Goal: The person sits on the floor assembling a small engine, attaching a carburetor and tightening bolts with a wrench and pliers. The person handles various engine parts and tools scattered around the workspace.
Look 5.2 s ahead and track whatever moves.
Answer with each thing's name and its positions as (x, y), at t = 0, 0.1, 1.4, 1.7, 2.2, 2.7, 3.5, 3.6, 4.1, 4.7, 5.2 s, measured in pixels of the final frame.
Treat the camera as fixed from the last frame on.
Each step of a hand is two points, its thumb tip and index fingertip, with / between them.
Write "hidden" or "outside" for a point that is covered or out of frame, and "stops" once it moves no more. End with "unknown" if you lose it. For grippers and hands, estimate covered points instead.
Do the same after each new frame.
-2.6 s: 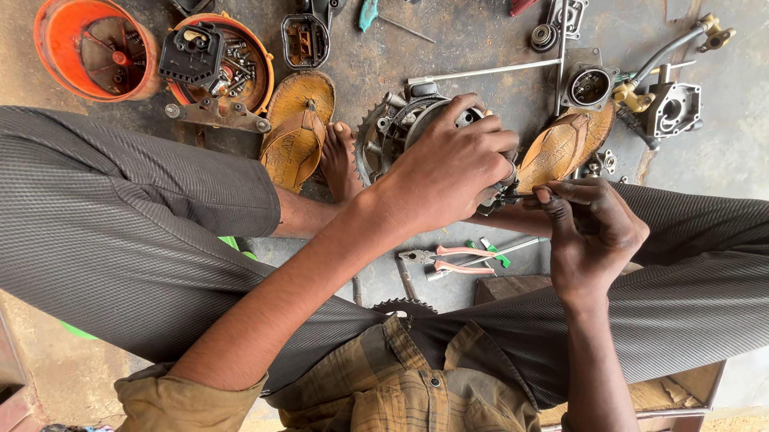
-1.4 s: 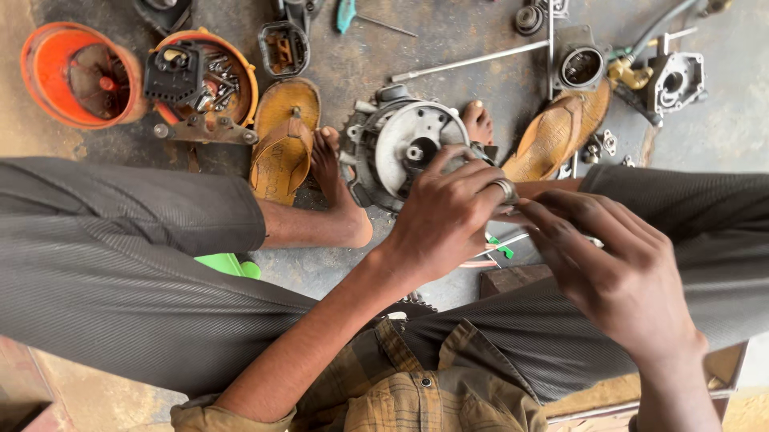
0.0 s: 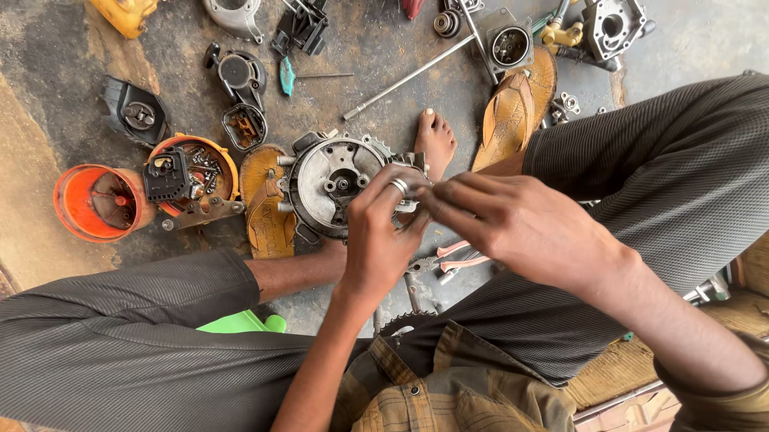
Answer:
thin metal hex key: (425, 197) (430, 197) hidden hidden (442, 205) (435, 198) (431, 195) (435, 197) (441, 190) (434, 192) (433, 189)
left hand: (431, 210)/(430, 188) (430, 209)/(423, 192) (418, 207)/(416, 196) (413, 216)/(410, 203) (441, 211)/(439, 199) (426, 202)/(432, 189) (431, 204)/(433, 183) (433, 204)/(435, 184) (430, 194)/(435, 186) (431, 201)/(432, 179) (418, 200)/(428, 183)
right hand: (468, 226)/(430, 194) (468, 213)/(451, 190) (411, 220)/(410, 218) (458, 254)/(432, 209) (455, 216)/(467, 206) (479, 223)/(443, 182) (477, 225)/(444, 179) (470, 214)/(458, 192) (463, 177)/(482, 180) (467, 211)/(448, 179) (475, 202)/(447, 177)

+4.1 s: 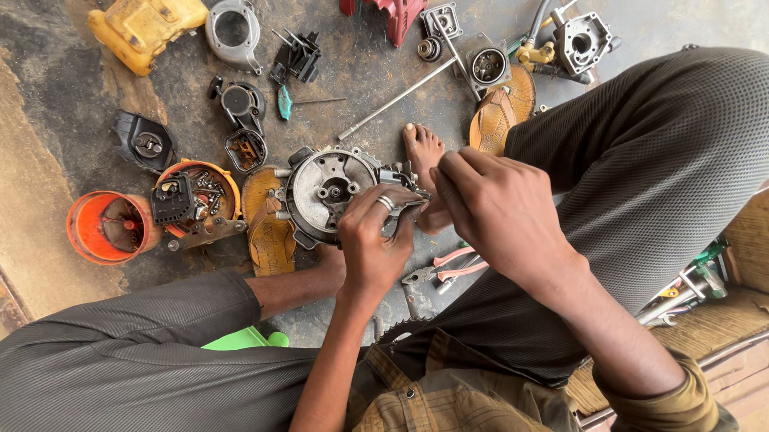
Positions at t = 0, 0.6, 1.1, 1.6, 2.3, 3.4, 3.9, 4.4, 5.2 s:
thin metal hex key: (418, 202) (411, 204) (411, 202) (413, 202) hidden hidden (438, 223) (418, 214) (418, 206)
left hand: (411, 207)/(414, 198) (411, 213)/(409, 192) (400, 213)/(407, 196) (411, 214)/(412, 195) (417, 221)/(414, 195) (423, 229)/(417, 211) (412, 224)/(415, 201) (416, 220)/(417, 205) (413, 215)/(415, 201)
right hand: (436, 189)/(455, 191) (444, 221)/(422, 191) (450, 212)/(421, 189) (431, 217)/(432, 200) (438, 216)/(445, 208) (429, 224)/(428, 218) (431, 232)/(413, 211) (426, 228)/(440, 217) (429, 207)/(452, 211)

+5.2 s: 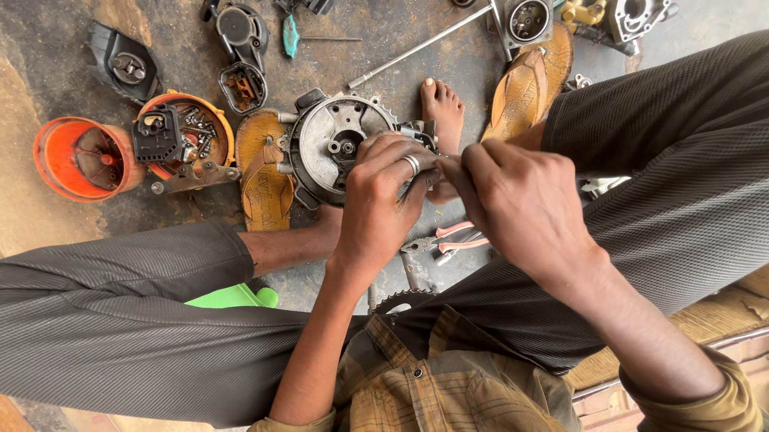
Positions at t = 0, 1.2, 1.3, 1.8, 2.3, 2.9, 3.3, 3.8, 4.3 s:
small engine block with silver flywheel: (346, 149) (350, 148) (349, 147) (355, 151) (352, 149) (355, 161) (363, 167) (368, 169) (369, 170)
thin metal hex key: (437, 166) (438, 171) (437, 165) (447, 164) (459, 151) hidden hidden hidden hidden
left hand: (430, 175)/(435, 159) (407, 195)/(408, 124) (414, 194)/(406, 122) (408, 185)/(402, 126) (424, 170)/(427, 164) (426, 175)/(421, 180) (435, 182)/(438, 189) stops
right hand: (451, 167)/(475, 175) (443, 181)/(451, 179) (434, 169)/(457, 179) (441, 155)/(467, 172) (453, 163)/(479, 166) (436, 227)/(427, 214) (430, 217)/(419, 202) (439, 219)/(425, 199) (577, 192)/(560, 167)

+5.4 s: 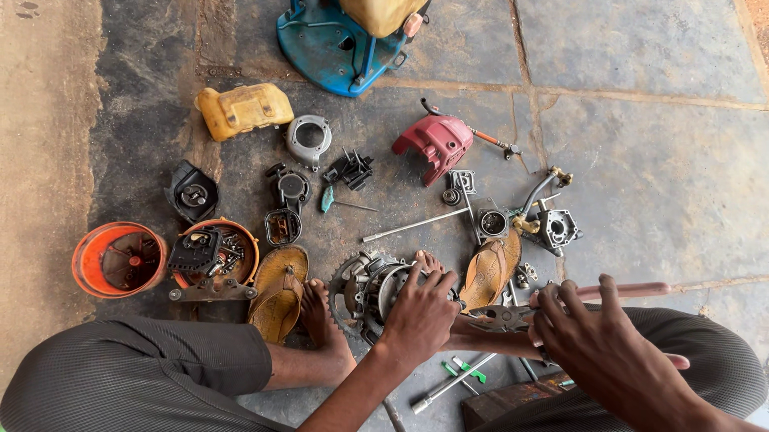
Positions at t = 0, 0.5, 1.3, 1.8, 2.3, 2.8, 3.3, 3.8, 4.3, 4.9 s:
small engine block with silver flywheel: (384, 298) (385, 296) (393, 285) (388, 284) (387, 281) (383, 284) (383, 282) stops
thin metal hex key: hidden hidden (478, 305) (481, 307) (478, 303) (459, 314) (439, 325) (419, 337) (451, 323) (442, 322)
pliers with pink handles: (559, 319) (551, 311) (557, 314) (548, 309) (543, 306) (527, 307) (552, 300) (511, 285) (535, 284) (516, 292)
left hand: (442, 316)/(441, 318) (446, 312)/(446, 311) (435, 320)/(438, 272) (435, 313)/(437, 273) (433, 310)/(435, 268) (447, 309)/(453, 302) (452, 304)/(454, 293) (433, 343)/(431, 334) (465, 329)/(466, 332) (460, 325)/(461, 330)
right hand: (576, 370)/(538, 316) (573, 335)/(539, 288) (581, 334)/(590, 303) (594, 332)/(588, 312) (591, 326)/(582, 329) (578, 321)/(577, 316) (593, 321)/(572, 303) (489, 312)/(484, 311) (508, 296)/(501, 295) (491, 301)/(487, 305)

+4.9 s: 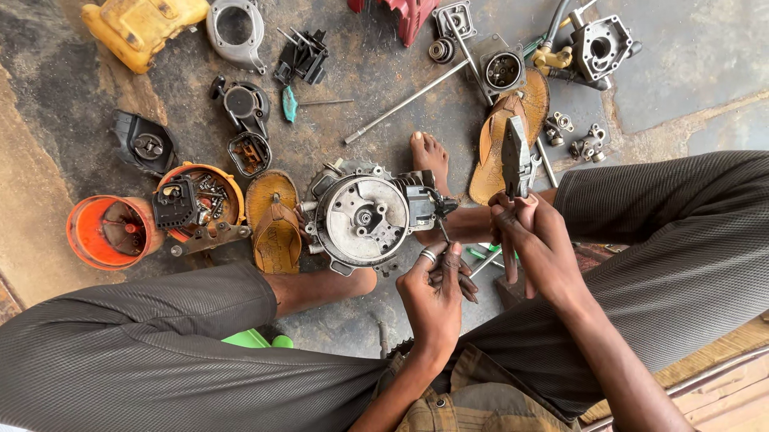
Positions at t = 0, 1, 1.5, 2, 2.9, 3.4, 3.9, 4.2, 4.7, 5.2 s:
thin metal hex key: (448, 242) (452, 242) (452, 242) (451, 242) (452, 241) (461, 244) (472, 242) (473, 242) (469, 225) (469, 225)
pliers with pink handles: (519, 198) (509, 204) (506, 206) (504, 207) (500, 208) (514, 203) (532, 197) (537, 195) (628, 191) (554, 236)
left hand: (461, 248)/(467, 250) (463, 249)/(470, 251) (463, 250)/(469, 251) (462, 249)/(469, 252) (461, 247)/(464, 246) (462, 245)/(467, 245) (466, 237)/(475, 239) (468, 236)/(473, 239) (473, 253)/(454, 223) (462, 233)/(437, 183)
right hand: (498, 209)/(498, 212) (491, 211)/(488, 212) (489, 214)/(488, 212) (488, 214)/(486, 214) (484, 217)/(483, 217) (497, 211)/(496, 215) (512, 202)/(510, 215) (520, 206)/(514, 216) (598, 205)/(583, 193) (561, 225)/(558, 225)

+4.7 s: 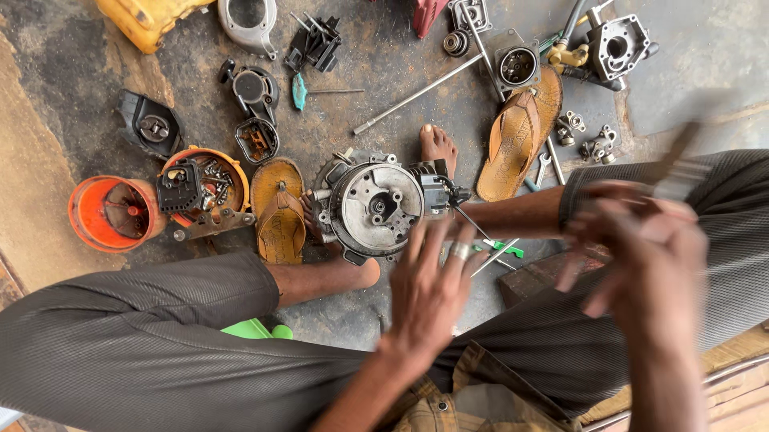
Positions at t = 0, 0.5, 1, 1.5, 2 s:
small engine block with silver flywheel: (379, 206) (383, 204) (390, 203) (389, 207) (392, 196)
pliers with pink handles: (649, 198) (566, 241) (525, 262) (509, 285) (507, 271)
left hand: (484, 254)/(467, 222) (473, 233)/(450, 181) (493, 229)/(454, 184) (487, 232)/(455, 176) (479, 233)/(449, 191)
right hand: (617, 211)/(601, 198) (574, 230)/(570, 230) (519, 237)/(521, 245) (432, 136)/(426, 128) (437, 136)/(423, 113)

